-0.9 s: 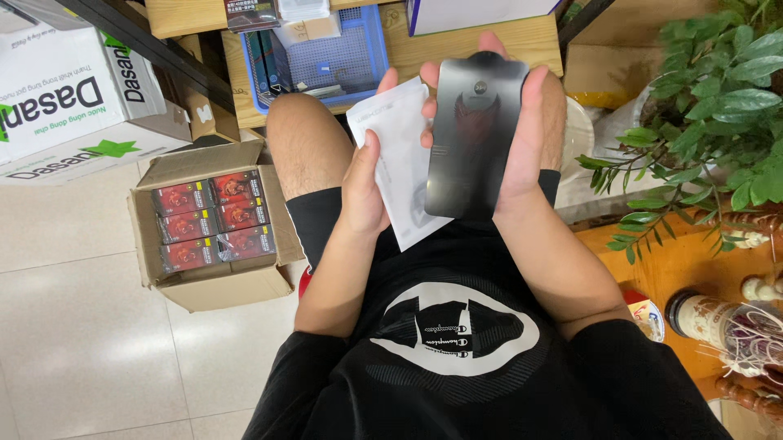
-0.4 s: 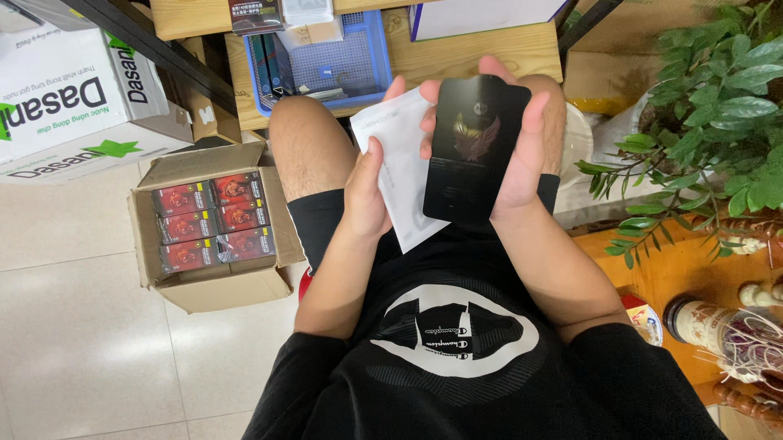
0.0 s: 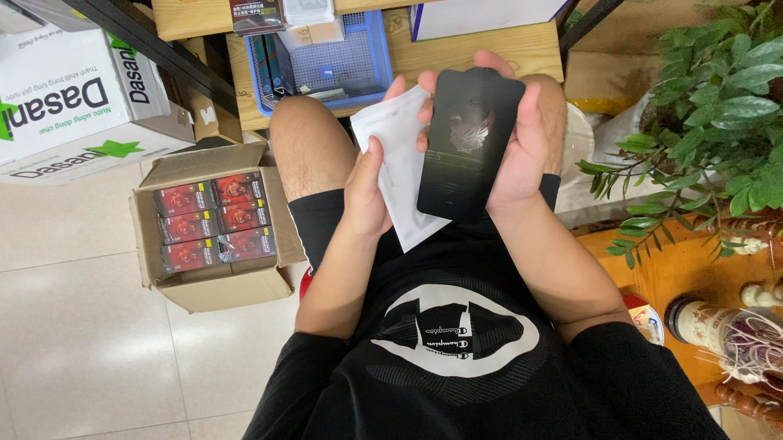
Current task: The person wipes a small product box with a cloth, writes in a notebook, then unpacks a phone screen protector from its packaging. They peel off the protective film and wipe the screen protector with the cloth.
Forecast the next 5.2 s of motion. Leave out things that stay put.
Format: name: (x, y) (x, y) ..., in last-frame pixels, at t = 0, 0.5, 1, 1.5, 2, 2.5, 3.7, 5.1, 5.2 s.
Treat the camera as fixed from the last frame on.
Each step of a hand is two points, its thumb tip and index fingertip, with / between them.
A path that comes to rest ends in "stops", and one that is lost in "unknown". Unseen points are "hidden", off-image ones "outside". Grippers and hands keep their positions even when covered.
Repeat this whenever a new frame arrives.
black glass screen protector: (469, 144) (465, 143) (442, 137) (419, 87) (395, 143) (384, 113) outside outside outside
white paper sleeve: (398, 165) (396, 167) (391, 155) (400, 110) (379, 154) (367, 120) (336, 5) (338, 3) outside
left hand: (372, 140)/(401, 83) (369, 138)/(401, 84) (375, 135)/(391, 79) (406, 128)/(407, 84) (352, 117)/(424, 108) (340, 91)/(405, 76) outside outside outside
right hand: (534, 89)/(481, 58) (527, 87)/(475, 58) (473, 112)/(441, 73) (403, 112)/(431, 55) (473, 89)/(464, 67) outside outside (360, 26)/(346, 5) (357, 39)/(342, 22)

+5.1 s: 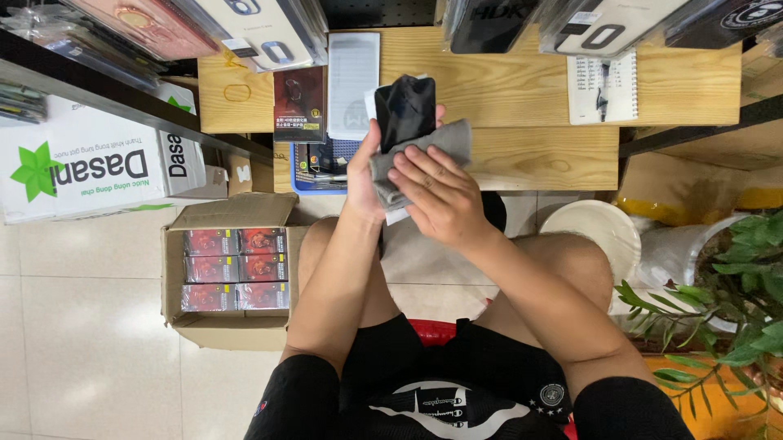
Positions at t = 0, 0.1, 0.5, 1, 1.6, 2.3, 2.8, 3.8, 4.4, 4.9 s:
black glass screen protector: (406, 128) (394, 124) (397, 129) (440, 159) (416, 132) (440, 159) (439, 161) (416, 132) (445, 156) (438, 179)
white paper sleeve: (383, 153) (369, 142) (377, 148) (419, 168) (386, 144) (418, 169) (416, 171) (388, 150) (420, 163) (423, 179)
gray cleaning cloth: (422, 159) (411, 175) (442, 195) (495, 124) (404, 199) (488, 135) (491, 128) (396, 199) (515, 109) (463, 123)
left hand: (373, 119)/(431, 111) (358, 115)/(415, 102) (364, 111)/(391, 72) (421, 138)/(455, 126) (380, 116)/(439, 112) (420, 141)/(455, 128) (417, 143)/(451, 130) (383, 123)/(435, 111) (422, 135)/(461, 121) (424, 144)/(453, 125)
right hand: (401, 191)/(389, 172) (396, 203)/(382, 186) (456, 179)/(446, 169) (486, 107)/(509, 103) (406, 189)/(405, 193) (488, 115)/(505, 115) (492, 109)/(508, 112) (413, 189)/(398, 185) (515, 103)/(527, 108) (450, 143)/(442, 127)

